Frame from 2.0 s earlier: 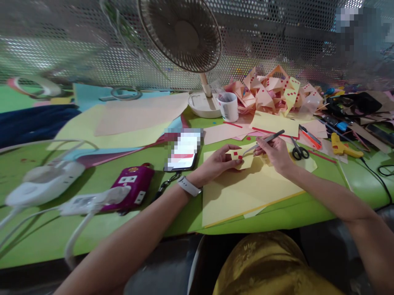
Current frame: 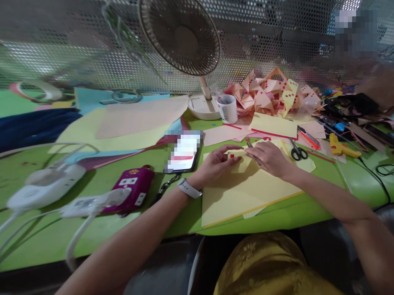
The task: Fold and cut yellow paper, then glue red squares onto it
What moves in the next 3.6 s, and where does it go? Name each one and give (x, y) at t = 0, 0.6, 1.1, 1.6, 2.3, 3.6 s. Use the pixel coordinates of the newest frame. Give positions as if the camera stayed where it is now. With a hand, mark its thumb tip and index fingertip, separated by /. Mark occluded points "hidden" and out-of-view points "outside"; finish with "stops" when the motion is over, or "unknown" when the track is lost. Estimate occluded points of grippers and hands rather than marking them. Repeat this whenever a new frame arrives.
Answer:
folded yellow paper strip: (251, 154) (255, 152) (257, 153) (259, 155) (258, 151) (257, 148)
metal tweezers: (252, 148) (256, 140) (277, 146) (282, 151) stops
yellow hot glue gun: (339, 147) (339, 147) (339, 147) (338, 140) (337, 129) (266, 163)
left hand: (242, 158)/(243, 150) (240, 157)/(238, 141) (243, 158)/(237, 147) (244, 160)/(238, 148) (242, 156)/(237, 142) (242, 156)/(237, 142)
right hand: (249, 155)/(245, 152) (253, 145)/(249, 140) (282, 151)/(273, 150) unknown

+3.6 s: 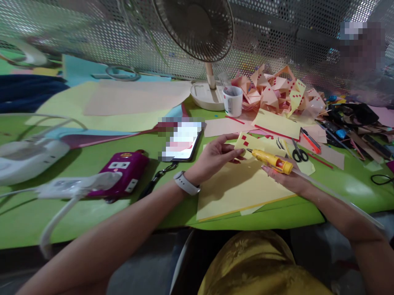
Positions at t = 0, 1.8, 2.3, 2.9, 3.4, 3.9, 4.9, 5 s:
yellow hot glue gun: (273, 161) hidden hidden (272, 164) (271, 165) (305, 148) (345, 156) (345, 156)
left hand: (246, 152)/(240, 137) (246, 149)/(239, 151) (246, 150)/(238, 151) (247, 151)/(241, 152) (247, 152)/(241, 152) (247, 149)/(239, 152) (246, 151)/(237, 153) (245, 151)/(237, 154)

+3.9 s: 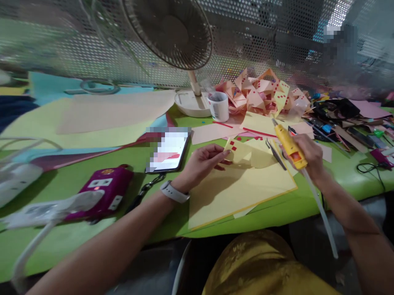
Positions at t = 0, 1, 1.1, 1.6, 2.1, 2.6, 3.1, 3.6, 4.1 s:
metal tweezers: (276, 154) (276, 154) (276, 154) (279, 150) (285, 137) (285, 130) (304, 116) (278, 128) (275, 132)
yellow hot glue gun: (289, 146) (324, 149) stops
left hand: (234, 153)/(228, 156) (234, 154)/(226, 157) (233, 154)/(226, 158) (233, 159)/(225, 163) (236, 160)/(226, 163) (236, 160)/(227, 165) (235, 162)/(226, 167) stops

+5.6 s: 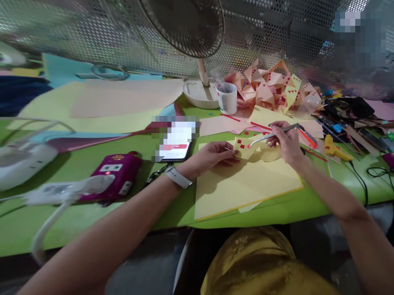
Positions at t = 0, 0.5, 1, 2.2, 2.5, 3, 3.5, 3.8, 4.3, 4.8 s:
metal tweezers: (275, 134) (272, 138) (273, 137) (277, 136) (277, 135) (277, 137) (279, 139) (279, 140) (283, 131) (269, 140)
left hand: (241, 153)/(234, 154) (241, 152)/(236, 151) (240, 150)/(235, 150) (240, 149)/(236, 149) (240, 149)/(237, 149) (240, 149)/(236, 148) (242, 151)/(235, 147) (243, 151)/(235, 147) (244, 151)/(236, 146) (246, 153)/(237, 145)
right hand: (272, 123)/(273, 125) (267, 128)/(267, 130) (268, 129)/(269, 129) (273, 125)/(273, 127) (273, 125)/(274, 127) (272, 126)/(273, 128) (270, 129)/(271, 130) (270, 130)/(270, 131) (279, 125)/(270, 121) (252, 146)/(252, 138)

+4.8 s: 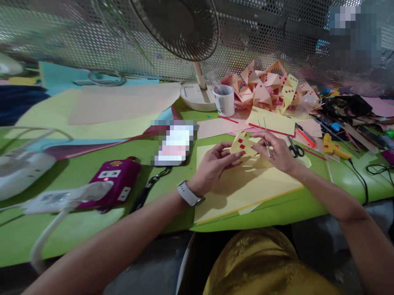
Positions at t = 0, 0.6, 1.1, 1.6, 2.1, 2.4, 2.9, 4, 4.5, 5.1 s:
folded yellow paper strip: (257, 148) (256, 151) (253, 151) (249, 140) (249, 139) (242, 146) (235, 145) (227, 142) (228, 142) (232, 139)
metal tweezers: (267, 141) (264, 144) (272, 135) (276, 133) (277, 132) (270, 137) (311, 100) (278, 141) stops
small red paper square: hidden hidden hidden hidden (230, 139) (221, 149) (208, 143) (202, 140) (203, 140) (206, 140)
left hand: (244, 154)/(236, 147) (247, 158)/(240, 145) (243, 154)/(237, 140) (236, 145)/(229, 133) (231, 140)/(228, 138) (247, 156)/(244, 152) (239, 147)/(237, 147) (234, 143)/(230, 145) (235, 143)/(232, 146) (237, 146)/(235, 144)
right hand: (250, 147)/(250, 139) (248, 152)/(246, 144) (256, 142)/(255, 132) (261, 138)/(260, 130) (261, 136)/(262, 128) (254, 144)/(255, 136) (311, 96)/(294, 88) (329, 84)/(328, 76) unknown

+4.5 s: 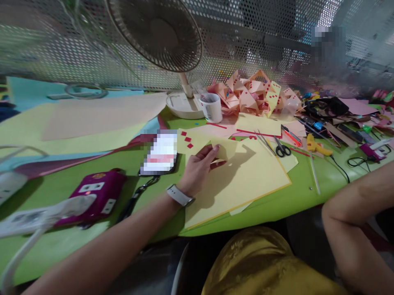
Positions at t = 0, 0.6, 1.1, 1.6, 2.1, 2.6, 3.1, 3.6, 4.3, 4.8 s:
yellow hot glue gun: (315, 146) (313, 143) (315, 144) (324, 123) (253, 142) (250, 149) stops
left hand: (222, 147)/(220, 150) (224, 149)/(223, 148) (225, 150)/(223, 150) (225, 150)/(222, 149) (224, 149)/(219, 151) (224, 150)/(220, 151) (226, 151)/(225, 151) (226, 152)/(226, 150) stops

